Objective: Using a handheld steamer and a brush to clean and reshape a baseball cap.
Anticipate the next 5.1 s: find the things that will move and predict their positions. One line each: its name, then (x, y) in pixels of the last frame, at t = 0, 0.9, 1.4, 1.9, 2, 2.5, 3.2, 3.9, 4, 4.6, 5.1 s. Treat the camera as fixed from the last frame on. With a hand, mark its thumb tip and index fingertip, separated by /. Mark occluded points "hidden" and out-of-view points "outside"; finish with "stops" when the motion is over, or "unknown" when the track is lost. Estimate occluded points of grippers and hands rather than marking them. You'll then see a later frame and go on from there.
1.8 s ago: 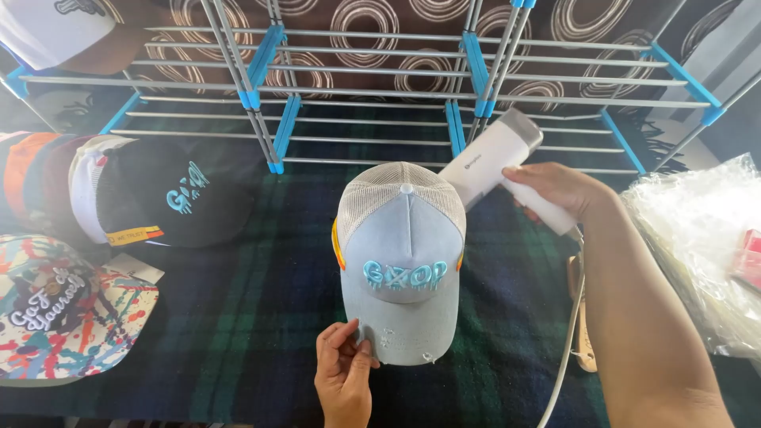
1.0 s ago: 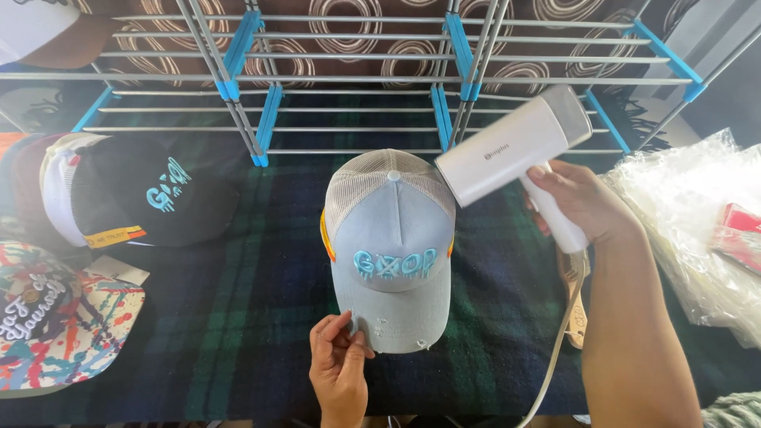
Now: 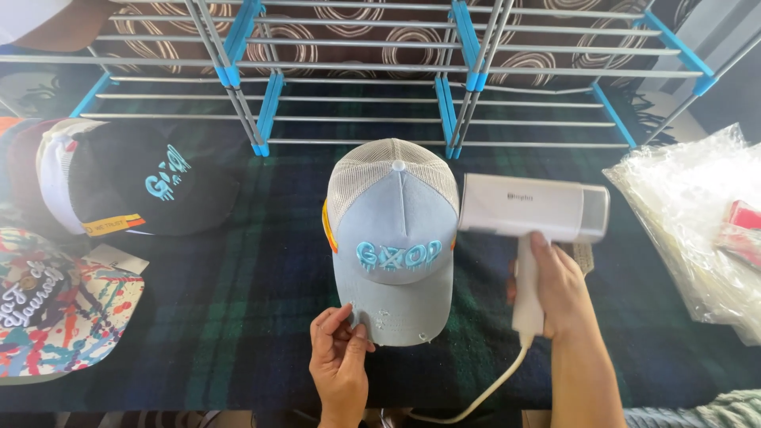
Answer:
white handheld steamer: (531, 212) (446, 78) (414, 73) (456, 113) (466, 120) (500, 115) (554, 246) (246, 99) (285, 91) (370, 68) (307, 104)
left hand: (360, 329)/(352, 308) (369, 329)/(360, 308) (368, 329)/(357, 309) (367, 329)/(355, 308) (367, 328)/(355, 307) (362, 328)/(355, 307) (406, 396)/(389, 339) (276, 184)/(269, 153) (276, 164)/(270, 127) (342, 90)/(334, 68) (290, 132)/(281, 142)
right hand: (535, 233)/(518, 255) (469, 95)/(476, 106) (433, 70)/(455, 95) (472, 119)/(477, 143) (481, 127)/(477, 147) (519, 129)/(512, 150) (536, 304)/(523, 321) (395, 372)/(387, 344) (450, 349)/(448, 333) (465, 348)/(465, 334) (475, 339)/(473, 328)

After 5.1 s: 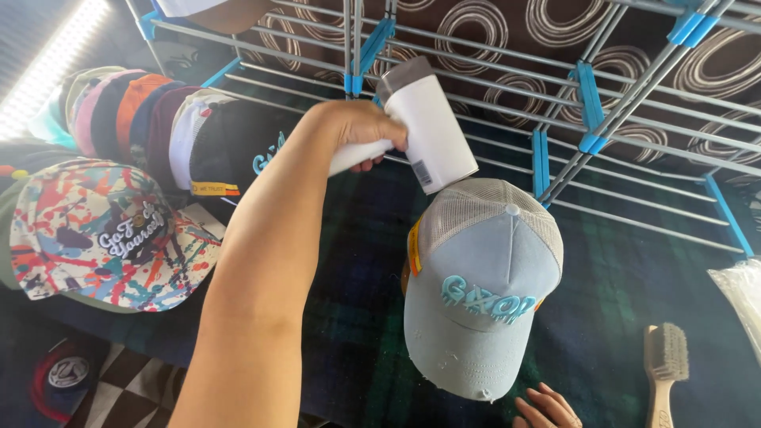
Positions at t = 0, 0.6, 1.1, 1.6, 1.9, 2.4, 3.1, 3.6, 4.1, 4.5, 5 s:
white handheld steamer: (424, 126) (380, 133) (341, 223) (362, 216) (327, 257) (324, 218) (325, 226) stops
wooden bristle brush: (665, 377) (665, 377) (665, 377) (665, 377) (665, 377) (659, 373) (625, 294) (537, 238) (475, 287) (439, 332) (503, 248)
left hand: (402, 148)/(388, 155) (361, 168)/(356, 166) (327, 259)/(326, 246) (358, 266)/(356, 248) (322, 304)/(315, 300) (333, 238)/(315, 243) (325, 239)/(300, 244) (404, 352)/(415, 325) (411, 352)/(422, 329) (411, 351)/(421, 331) (403, 350)/(418, 327)
right hand: (515, 410)/(515, 397) (524, 409)/(527, 388) (520, 407)/(524, 384) (648, 409)/(656, 404) (689, 401)/(707, 396) (637, 383)/(666, 381) (634, 338)/(640, 315) (591, 297)/(587, 252) (540, 348)/(520, 312) (518, 371)/(481, 336) (568, 317)/(567, 287)

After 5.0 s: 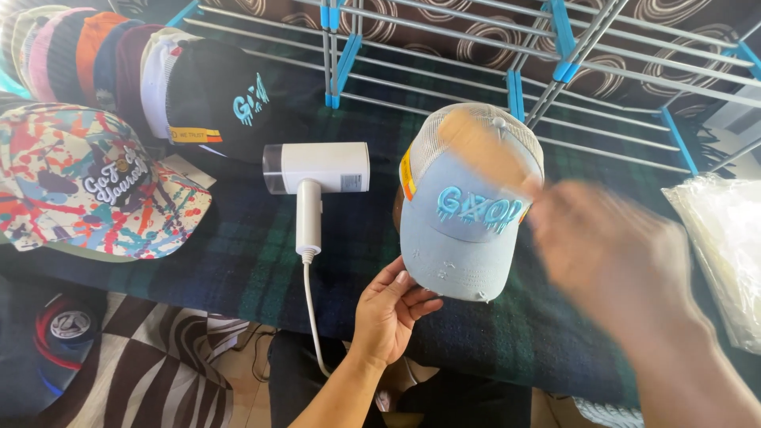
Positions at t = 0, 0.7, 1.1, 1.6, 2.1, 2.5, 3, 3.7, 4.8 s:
wooden bristle brush: (497, 157) (425, 243) (406, 261) (425, 227) (455, 254) (451, 282) (495, 280) (529, 293) (470, 327)
left hand: (405, 273)/(415, 254) (371, 266)/(416, 252) (344, 271)/(416, 262) (340, 270)/(411, 257) (337, 271)/(410, 257) (340, 270)/(411, 254) (376, 266)/(411, 254) (406, 272)/(408, 261) (404, 271)/(403, 260)
right hand: (554, 217)/(551, 193) (481, 271)/(454, 258) (462, 291)/(438, 270) (481, 253)/(456, 236) (512, 292)/(494, 266) (504, 323)/(493, 307) (543, 321)/(534, 298) (549, 351)/(554, 332) (496, 379)/(495, 350)

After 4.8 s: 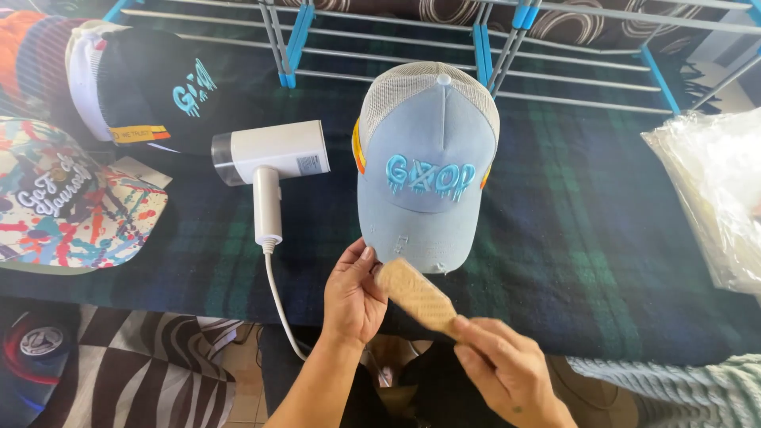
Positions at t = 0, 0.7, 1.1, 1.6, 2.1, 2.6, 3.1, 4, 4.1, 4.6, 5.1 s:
wooden bristle brush: (426, 302) (446, 230) (459, 230) (538, 212) (568, 104) (480, 113) (498, 109) (493, 162) (520, 184) (534, 209) (570, 188)
right hand: (463, 349)/(459, 321) (504, 249)/(492, 240) (528, 243)/(498, 240) (568, 247)/(564, 227) (578, 167)/(594, 134) (523, 174)/(521, 137) (530, 168)/(531, 135) (499, 236)/(514, 199) (518, 243)/(531, 211) (523, 269)/(542, 238) (575, 243)/(582, 217)

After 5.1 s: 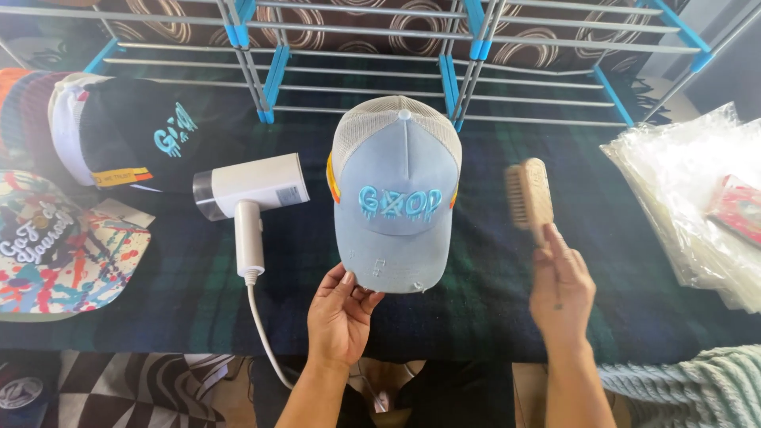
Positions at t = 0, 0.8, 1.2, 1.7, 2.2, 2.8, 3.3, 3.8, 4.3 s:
wooden bristle brush: (534, 204) (478, 138) (479, 157) (473, 207) (494, 151) (491, 105) (479, 131) (474, 196) (499, 149)
right hand: (544, 256)/(548, 230) (517, 165)/(506, 150) (497, 209)/(495, 183) (481, 248)/(480, 228) (505, 212)/(510, 185) (525, 147)/(516, 130) (506, 165)/(497, 154) (484, 230)/(479, 213) (516, 201)/(513, 179)

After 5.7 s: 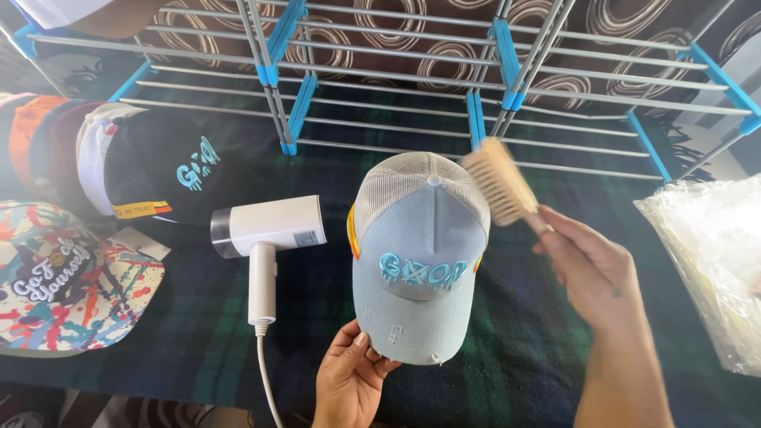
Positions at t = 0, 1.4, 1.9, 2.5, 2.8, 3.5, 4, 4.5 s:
wooden bristle brush: (508, 189) (382, 182) (430, 144) (385, 153) (413, 140) (393, 141) (424, 157) (358, 127)
left hand: (363, 335)/(364, 321) (410, 267)/(382, 204) (401, 150)/(410, 143) (363, 150)/(370, 159) (387, 133)/(400, 130) (358, 147)/(374, 145) (398, 158)/(414, 137) (329, 146)/(339, 130)
right hand: (550, 241)/(545, 216) (424, 279)/(422, 260) (532, 230)/(528, 225) (512, 240)/(505, 237) (500, 242)/(494, 238) stops

